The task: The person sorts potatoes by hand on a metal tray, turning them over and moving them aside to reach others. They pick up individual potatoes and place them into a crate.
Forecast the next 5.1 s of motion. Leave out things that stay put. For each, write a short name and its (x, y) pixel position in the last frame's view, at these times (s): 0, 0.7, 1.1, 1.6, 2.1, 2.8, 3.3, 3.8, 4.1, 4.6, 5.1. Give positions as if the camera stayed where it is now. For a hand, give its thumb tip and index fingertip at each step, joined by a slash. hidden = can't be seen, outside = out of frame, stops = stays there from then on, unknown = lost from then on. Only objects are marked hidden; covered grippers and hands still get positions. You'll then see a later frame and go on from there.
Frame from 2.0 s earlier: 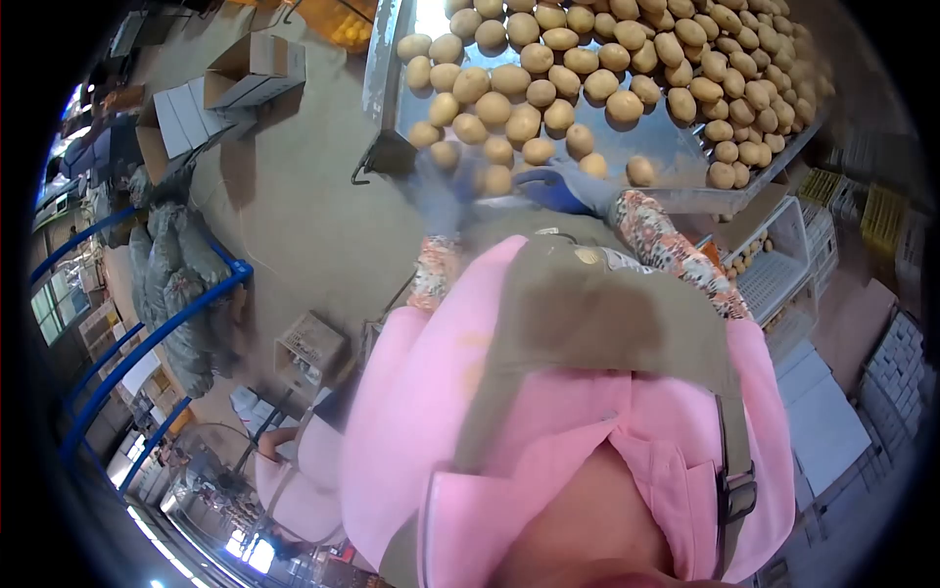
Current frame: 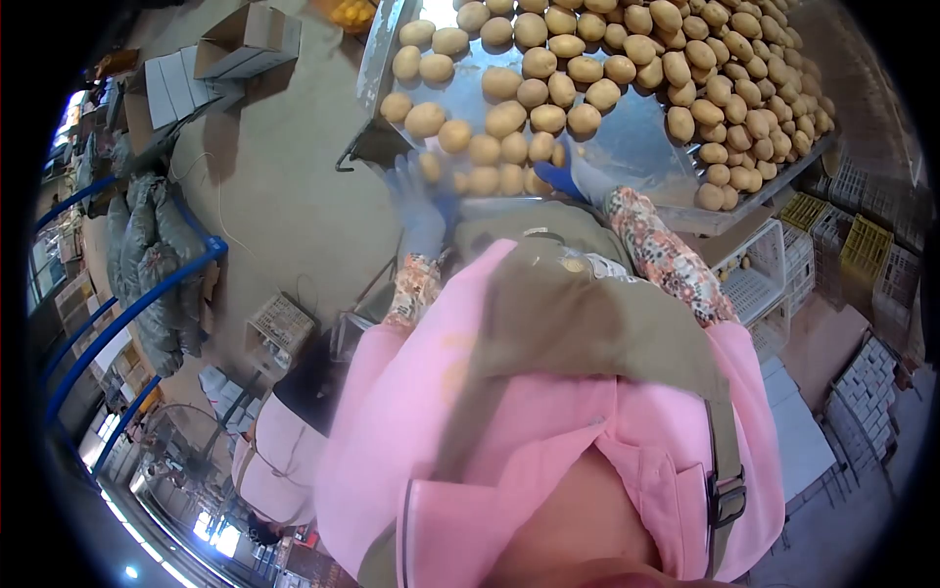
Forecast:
left hand: (450, 175)/(413, 153) (439, 138)/(405, 126) (541, 142)/(537, 99) (486, 166)/(458, 130) (525, 181)/(509, 146) (513, 195)/(466, 167) (491, 203)/(454, 186) (428, 173)/(410, 167) (412, 174)/(421, 179) (396, 193)/(400, 193) (383, 116)/(407, 106)
right hand: (550, 160)/(559, 149) (542, 175)/(541, 162) (643, 39)/(659, 22) (608, 186)/(604, 158) (607, 175)/(611, 157) (624, 131)/(608, 130) (601, 117)/(608, 86) (638, 157)/(637, 147) (579, 173)/(589, 167) (597, 148)/(600, 140) (590, 170)/(585, 158)

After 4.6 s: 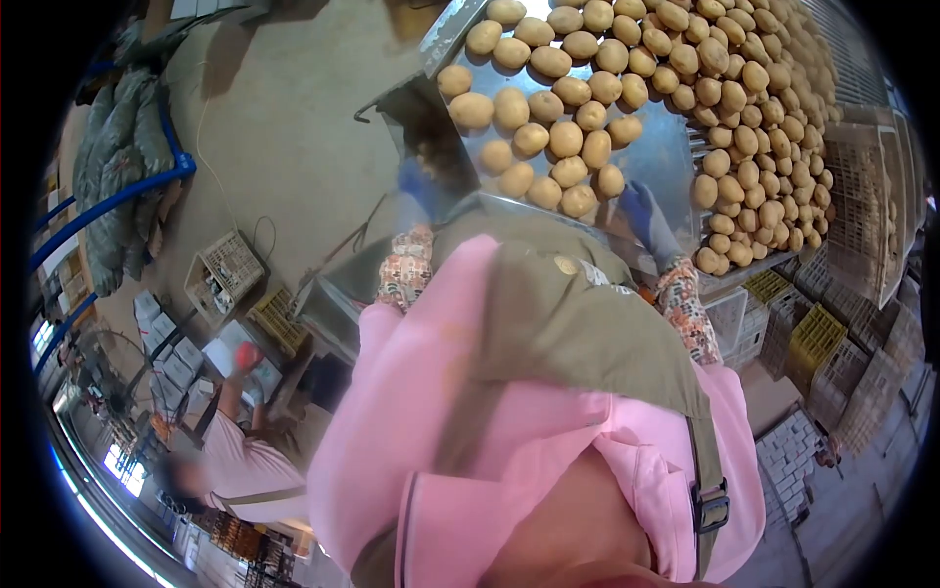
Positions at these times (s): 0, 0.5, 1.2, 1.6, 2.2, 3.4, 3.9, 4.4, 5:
large oval potato: (472, 110) (472, 110) (476, 114) (496, 150) (529, 175) (536, 163) (583, 155) (619, 185) (571, 173)
left hand: (407, 162)/(407, 164) (434, 81)/(458, 80) (480, 133)/(464, 92) (516, 177)/(489, 131) (549, 207)/(522, 140) (537, 192)/(523, 124) (557, 188)/(560, 129) (550, 155)/(551, 124) (547, 130)/(586, 155)
right hand: (629, 188)/(631, 180) (620, 207)/(615, 193) (600, 206)/(612, 194) (609, 194)/(611, 185) (547, 173)/(549, 137) (530, 201)/(557, 135) (594, 154)/(590, 134) (604, 189)/(619, 169) (601, 172)/(600, 163)

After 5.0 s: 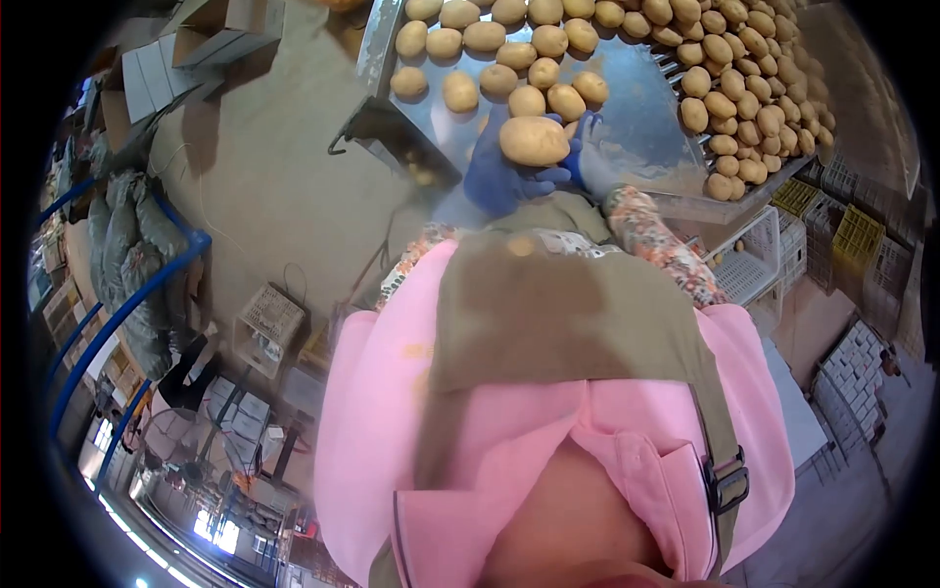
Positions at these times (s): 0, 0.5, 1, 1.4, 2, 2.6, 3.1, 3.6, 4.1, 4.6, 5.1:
large oval potato: (533, 141) (557, 132) (574, 123) (586, 123) (601, 128) (517, 146) (532, 132) (546, 130) (578, 144) (629, 153) (624, 85)
tan potato: (408, 82) (408, 82) (408, 82) (408, 82) (408, 82) (412, 108) (439, 117) (484, 132) (523, 143) (597, 162) hidden
left hand: (491, 108)/(545, 118) (529, 129)/(548, 147) (498, 165)/(487, 125) (433, 171)/(405, 151) (509, 137)/(494, 93) (435, 120)/(409, 106) (456, 113)/(436, 96) (475, 140)/(503, 124) (531, 166)/(533, 115) (509, 107)/(493, 86) (506, 164)/(499, 133)
right hand: (579, 128)/(578, 118) (563, 140)/(558, 96) (562, 140)/(574, 93) (570, 146)/(585, 92) (586, 154)/(602, 97) (515, 161)/(516, 126) (532, 158)/(525, 107) (549, 160)/(536, 102) (585, 148)/(564, 115) (667, 148)/(623, 117) (615, 94)/(622, 70)

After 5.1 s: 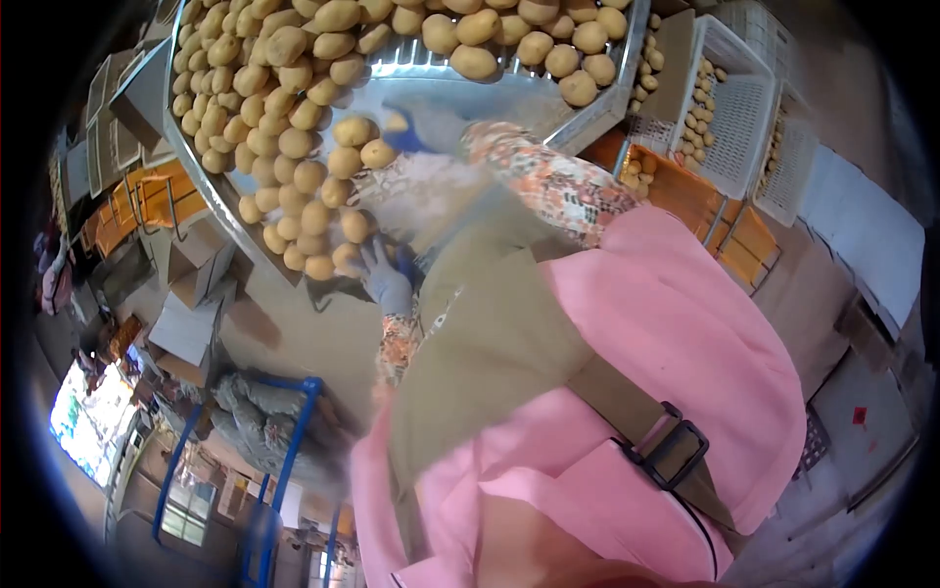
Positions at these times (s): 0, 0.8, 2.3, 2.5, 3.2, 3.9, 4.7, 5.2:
large oval potato: (394, 121) (655, 190) hidden hidden hidden hidden hidden hidden
left hand: (400, 249)/(377, 233) (300, 180)/(265, 197) (411, 243)/(375, 219) (397, 261)/(364, 248) (378, 251)/(334, 240) (354, 263)/(321, 263) (368, 286)/(339, 285) (398, 219)/(357, 207)
right hand: (392, 142)/(382, 110) (652, 174)/(642, 164) (441, 176)/(421, 156) (484, 165)/(471, 130) (482, 130)/(479, 93) (455, 150)/(454, 122) (515, 18)/outside (462, 45)/(484, 5)

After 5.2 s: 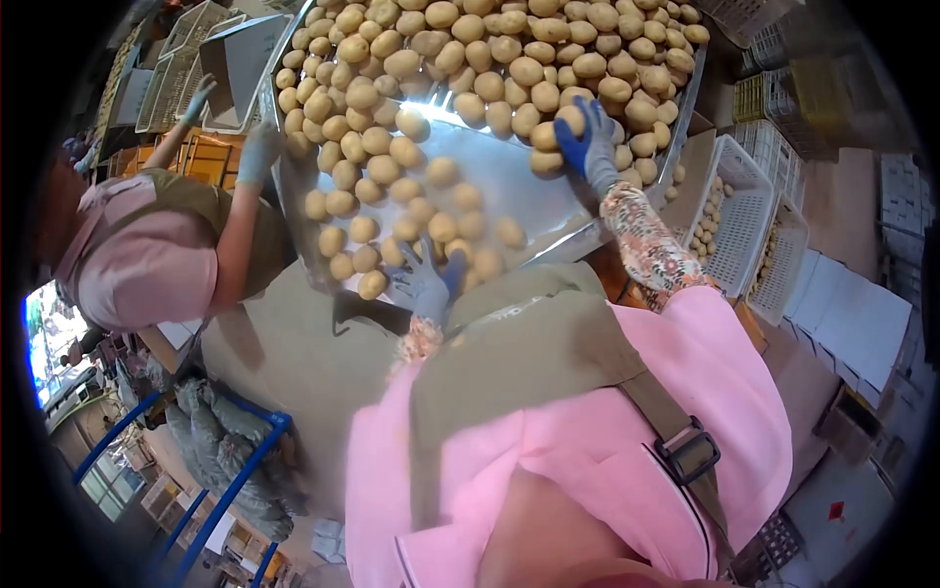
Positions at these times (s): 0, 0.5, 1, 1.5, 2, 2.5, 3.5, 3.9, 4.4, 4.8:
yellowish potato: hidden hidden hidden (433, 278) (433, 278) (446, 273) (479, 261) (485, 267) (601, 244) hidden
left hand: (461, 257)/(423, 237) (455, 269)/(411, 251) (457, 285)/(420, 262) (448, 302)/(409, 290) (439, 301)/(408, 291) (455, 270)/(449, 247) (492, 286)/(463, 248) (496, 293)/(470, 254) (476, 277)/(459, 245) (425, 279)/(403, 255)
right hand: (556, 126)/(578, 99) (550, 70)/(563, 50) (522, 231)/(506, 207) (538, 225)/(538, 214) (550, 228)/(543, 202) (509, 242)/(504, 227) (502, 264)/(485, 245) (507, 292)/(487, 260) (589, 256)/(601, 228) (674, 251)/(672, 237)

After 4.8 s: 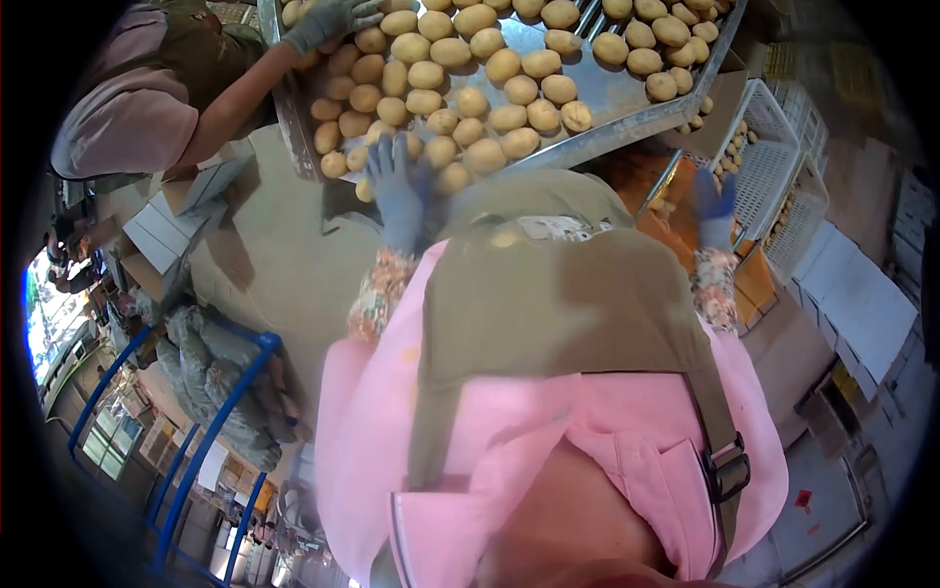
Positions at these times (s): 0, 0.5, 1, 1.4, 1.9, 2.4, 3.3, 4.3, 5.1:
blemished potato: (576, 115) (576, 118) (600, 115) hidden hidden hidden hidden hidden hidden
left hand: (428, 160)/(405, 133) (447, 193)/(422, 161) (423, 168)/(393, 152) (405, 89)/(371, 82) (445, 189)/(403, 173) (423, 153)/(388, 157) (431, 172)/(392, 192) (424, 192)/(412, 192) (400, 197)/(395, 189)
right hand: (701, 173)/(700, 158) (569, 118)/(557, 104) (598, 121)/(603, 98) (681, 158)/(682, 148) (553, 92)/(546, 79) (467, 147)/(470, 132) (431, 99)/(423, 104) (494, 145)/(482, 124) (526, 121)/(535, 96)

